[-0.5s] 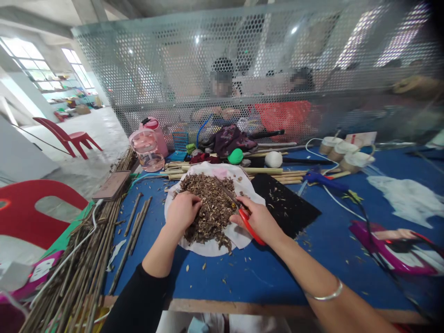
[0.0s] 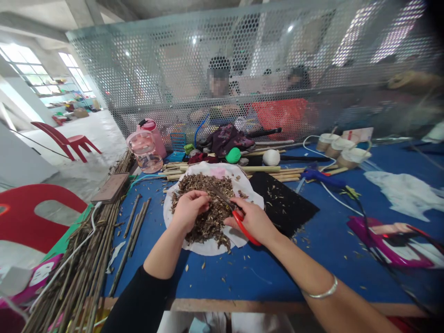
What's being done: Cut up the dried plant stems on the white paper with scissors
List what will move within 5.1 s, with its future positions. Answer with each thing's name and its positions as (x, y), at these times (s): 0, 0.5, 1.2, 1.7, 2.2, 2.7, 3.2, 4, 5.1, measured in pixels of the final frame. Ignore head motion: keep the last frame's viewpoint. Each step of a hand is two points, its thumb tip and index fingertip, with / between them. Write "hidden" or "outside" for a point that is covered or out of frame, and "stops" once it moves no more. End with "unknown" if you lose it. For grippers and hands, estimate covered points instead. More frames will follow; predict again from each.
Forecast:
red and yellow handled scissors: (234, 211) (252, 195) (243, 200) (230, 210) (230, 214) (231, 215) (229, 213) (228, 215) (237, 210)
left hand: (210, 196)/(207, 196) (216, 203)/(219, 202) (217, 195)/(219, 201) (220, 201)/(220, 204) (219, 202)/(219, 206) (218, 201)/(217, 207) (213, 208)/(218, 204) (214, 204)/(215, 210) (207, 204)/(204, 207)
right hand: (226, 219)/(228, 203) (242, 201)/(246, 188) (234, 210)/(237, 194) (221, 233)/(224, 201) (221, 234)/(224, 205) (222, 227)/(223, 210) (221, 232)/(224, 203) (220, 232)/(223, 211) (227, 219)/(229, 203)

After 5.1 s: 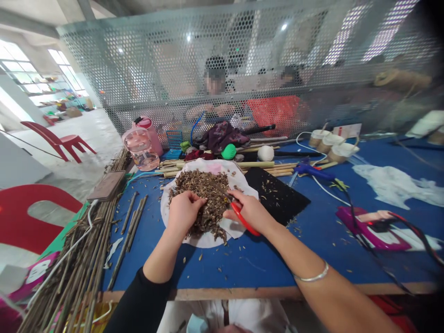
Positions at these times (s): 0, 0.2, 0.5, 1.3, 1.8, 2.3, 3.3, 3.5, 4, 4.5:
red and yellow handled scissors: (233, 203) (245, 190) (251, 185) (247, 189) (241, 193) (236, 196) (228, 206) stops
left hand: (203, 199)/(201, 201) (208, 194)/(210, 190) (220, 190)/(224, 192) (211, 188)/(212, 187) (202, 195)/(206, 188) (206, 194)/(205, 189) (211, 194)/(201, 189) (211, 195)/(201, 190) (210, 196)/(198, 195) (215, 199)/(204, 195)
right hand: (223, 212)/(226, 197) (233, 198)/(236, 186) (240, 190)/(242, 179) (236, 193)/(240, 183) (232, 198)/(234, 188) (227, 203)/(231, 191) (219, 222)/(221, 197) (218, 223)/(220, 200) (219, 219)/(221, 210) (216, 223)/(219, 200)

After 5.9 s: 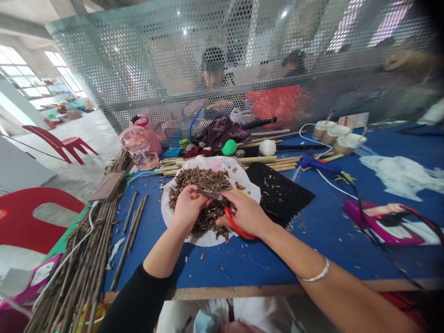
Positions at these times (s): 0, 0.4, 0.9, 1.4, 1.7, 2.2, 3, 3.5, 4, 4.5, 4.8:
left hand: (211, 194)/(199, 191) (210, 195)/(196, 195) (209, 193)/(195, 193) (212, 197)/(199, 193) (211, 199)/(198, 194) (211, 195)/(199, 194) (203, 192)/(202, 187) (207, 189)/(204, 192) (211, 193)/(211, 196) stops
right hand: (217, 221)/(220, 196) (218, 219)/(220, 207) (219, 216)/(221, 196) (219, 224)/(220, 197) (218, 225)/(219, 197) (220, 216)/(222, 206) (221, 210)/(223, 198) (220, 213)/(222, 195) (216, 215)/(218, 194) (213, 221)/(218, 193) (214, 222)/(217, 195)

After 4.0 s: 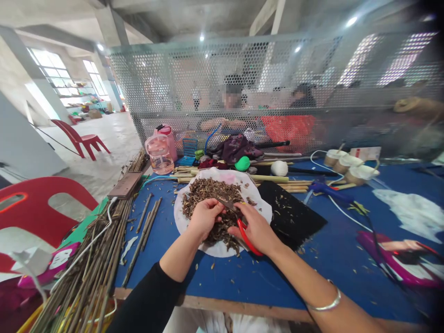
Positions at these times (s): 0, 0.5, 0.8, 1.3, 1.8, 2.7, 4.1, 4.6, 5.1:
red and yellow handled scissors: (238, 216) (237, 214) (239, 217) (235, 217) (235, 220) (256, 206) (263, 199) (267, 198) (267, 196)
left hand: (228, 204)/(226, 207) (231, 207)/(228, 205) (230, 205)/(228, 207) (229, 205)/(227, 207) (228, 205)/(224, 210) (238, 203)/(235, 195) (226, 199)/(231, 196) (217, 191)/(224, 187) (232, 199)/(236, 201)
right hand: (229, 227)/(233, 206) (227, 232)/(232, 205) (228, 233)/(231, 207) (224, 232)/(230, 209) (226, 232)/(228, 216) (247, 210)/(247, 201) (266, 206)/(261, 197) (268, 204)/(266, 197) (266, 202)/(266, 195)

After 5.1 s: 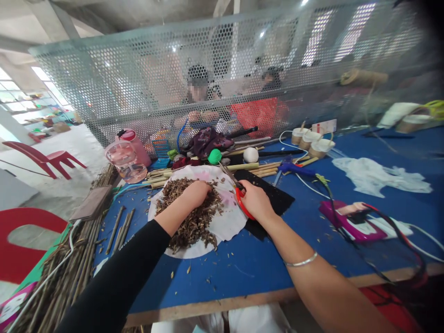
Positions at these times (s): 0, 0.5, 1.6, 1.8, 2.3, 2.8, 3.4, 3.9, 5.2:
red and yellow handled scissors: (237, 186) (233, 189) (226, 195) (226, 196) (218, 204) (227, 197) (236, 187) (234, 188) (212, 212)
left hand: (206, 195)/(210, 196) (190, 198)/(194, 195) (198, 214)/(200, 216) (191, 203)/(193, 206) (190, 199)/(189, 206) (177, 201)/(175, 201) (196, 193)/(198, 191) (197, 192)/(196, 194) (200, 205)/(201, 205)
right hand: (237, 192)/(237, 185) (232, 196)/(232, 188) (221, 203)/(224, 193) (218, 203)/(223, 193) (213, 213)/(215, 197) (229, 201)/(230, 194) (230, 192)/(235, 184) (227, 194)/(232, 186) (202, 227)/(204, 203)

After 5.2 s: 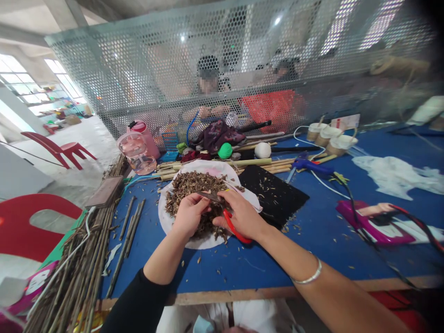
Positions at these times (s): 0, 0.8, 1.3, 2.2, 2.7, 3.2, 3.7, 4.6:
red and yellow handled scissors: (223, 205) (228, 202) (251, 181) (256, 174) (239, 180) (257, 173) (264, 176) (264, 177)
left hand: (212, 198)/(213, 198) (203, 198)/(202, 199) (224, 174)/(226, 175) (211, 157)/(212, 156) (220, 163)/(222, 163) unknown
right hand: (213, 220)/(216, 196) (219, 210)/(223, 197) (249, 186)/(251, 182) (243, 185)/(247, 172) (242, 187)/(238, 178) (253, 181)/(252, 170) (266, 183)/(264, 178) (266, 184)/(263, 179)

